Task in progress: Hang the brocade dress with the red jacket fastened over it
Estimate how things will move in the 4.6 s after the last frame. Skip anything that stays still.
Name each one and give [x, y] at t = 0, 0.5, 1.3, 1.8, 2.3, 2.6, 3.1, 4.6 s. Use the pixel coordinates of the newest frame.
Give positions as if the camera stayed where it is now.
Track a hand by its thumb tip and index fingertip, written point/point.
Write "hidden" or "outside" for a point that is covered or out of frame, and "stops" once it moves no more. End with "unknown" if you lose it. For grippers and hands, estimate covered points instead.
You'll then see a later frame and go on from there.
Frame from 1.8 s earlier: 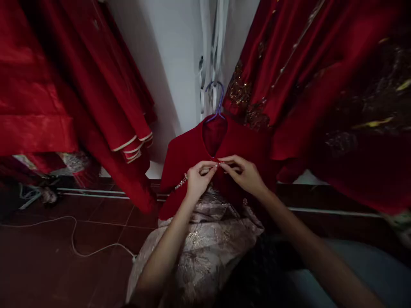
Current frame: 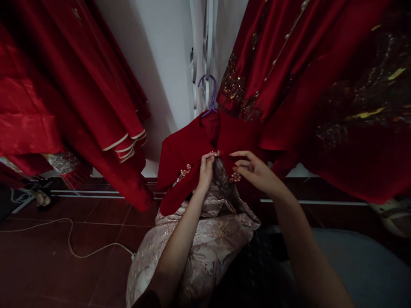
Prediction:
left hand: [212, 156]/[215, 155] [221, 180]/[221, 179] [217, 172]/[217, 178] [188, 172]/[185, 169] [191, 173]/[186, 170] [193, 173]/[190, 169] [194, 171]/[192, 166] [192, 202]/[189, 199]
right hand: [233, 168]/[231, 156] [231, 183]/[224, 176] [220, 187]/[216, 174] [227, 179]/[226, 170] [222, 178]/[222, 171] [205, 171]/[209, 164] [198, 167]/[199, 162] [218, 192]/[218, 189]

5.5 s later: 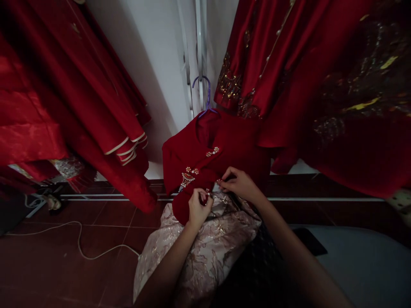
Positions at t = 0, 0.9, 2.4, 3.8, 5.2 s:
left hand: [209, 198]/[207, 196] [209, 200]/[208, 199] [212, 198]/[208, 196] [187, 172]/[190, 173] [216, 155]/[215, 149]
right hand: [219, 183]/[225, 181] [213, 194]/[214, 191] [228, 189]/[225, 184] [219, 195]/[216, 194] [238, 204]/[235, 202]

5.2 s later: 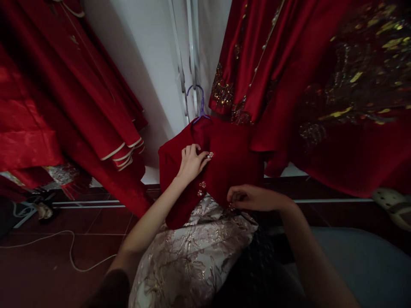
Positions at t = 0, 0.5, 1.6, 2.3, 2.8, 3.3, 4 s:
red jacket with jeweled clasps: [209, 167] [206, 165] [204, 170] [206, 143] [203, 150] [167, 194] [163, 183]
pale pink brocade dress: [194, 248] [194, 248] [194, 248] [194, 248] [194, 248] [200, 226] [201, 227]
left hand: [210, 159]/[209, 154] [206, 157]/[209, 155] [200, 155]/[197, 150] [168, 157]/[163, 144] [161, 153]/[163, 154] [174, 172]/[166, 153] [164, 150]/[164, 155]
right hand: [233, 207]/[229, 205] [228, 195]/[224, 191] [197, 141]/[216, 134] [229, 139]/[238, 144] unknown

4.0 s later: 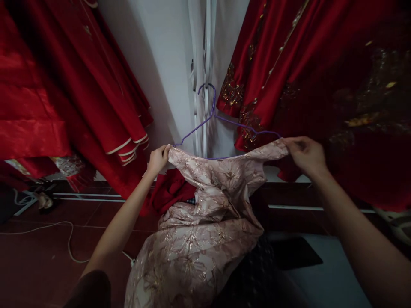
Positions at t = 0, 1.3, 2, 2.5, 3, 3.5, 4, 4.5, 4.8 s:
left hand: [171, 147]/[170, 152] [214, 173]/[216, 172] [214, 174]/[217, 173] [217, 173]/[220, 173] [217, 173]/[219, 172] [213, 169]/[215, 168] [170, 163]/[170, 162] [168, 162]/[168, 161] [167, 162]/[167, 161]
right hand: [284, 141]/[283, 141] [288, 149]/[287, 147] [281, 144]/[282, 142] [260, 140]/[261, 138] [282, 144]/[281, 141] [254, 134]/[251, 134] [261, 123]/[264, 129] [263, 121]/[267, 127] [263, 121]/[267, 127]

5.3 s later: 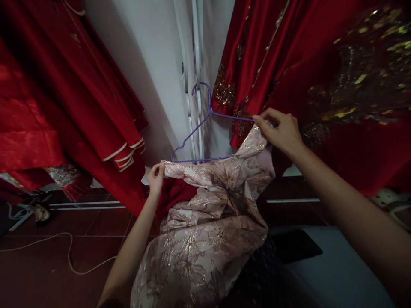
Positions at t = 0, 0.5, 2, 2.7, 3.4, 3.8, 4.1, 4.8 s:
red jacket with jeweled clasps: [176, 192] [176, 192] [181, 158] [174, 159] [187, 153] [198, 149] [201, 148] [204, 148]
pale pink brocade dress: [204, 226] [203, 226] [205, 225] [198, 241] stops
purple wire hanger: [211, 114] [211, 114] [204, 115] stops
left hand: [163, 166]/[164, 165] [176, 145]/[177, 149] [197, 115]/[194, 124] [191, 123]/[191, 132] [201, 126]/[190, 136] [199, 128]/[191, 138] [197, 129]/[191, 138] [184, 137]/[184, 136]
right hand: [254, 119]/[259, 125] [250, 123]/[255, 129] [242, 130]/[253, 138] [209, 152]/[208, 156] [248, 116]/[245, 110] [293, 127]/[296, 122] [285, 136]/[288, 130] [236, 158]/[239, 151]

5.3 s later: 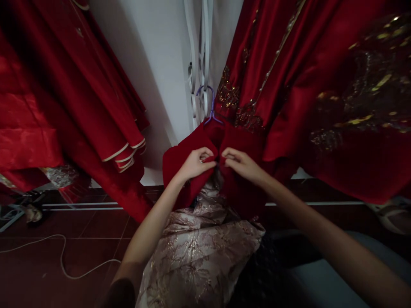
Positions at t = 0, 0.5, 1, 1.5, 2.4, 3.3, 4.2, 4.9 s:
red jacket with jeweled clasps: [215, 167] [216, 167] [216, 167] [218, 166] [216, 166] [216, 172] [217, 176] [216, 176]
left hand: [213, 162]/[210, 159] [212, 174]/[210, 167] [212, 177]/[214, 174] [218, 176]/[218, 175] [201, 201]/[202, 192] [220, 200]/[221, 192] [197, 186]/[195, 185] [198, 190]/[189, 180]
right hand: [226, 162]/[227, 161] [225, 171]/[221, 164] [221, 172]/[218, 166] [223, 173]/[218, 164] [230, 191]/[228, 187] [248, 172]/[239, 166] [223, 187]/[226, 185] [217, 192]/[214, 187]

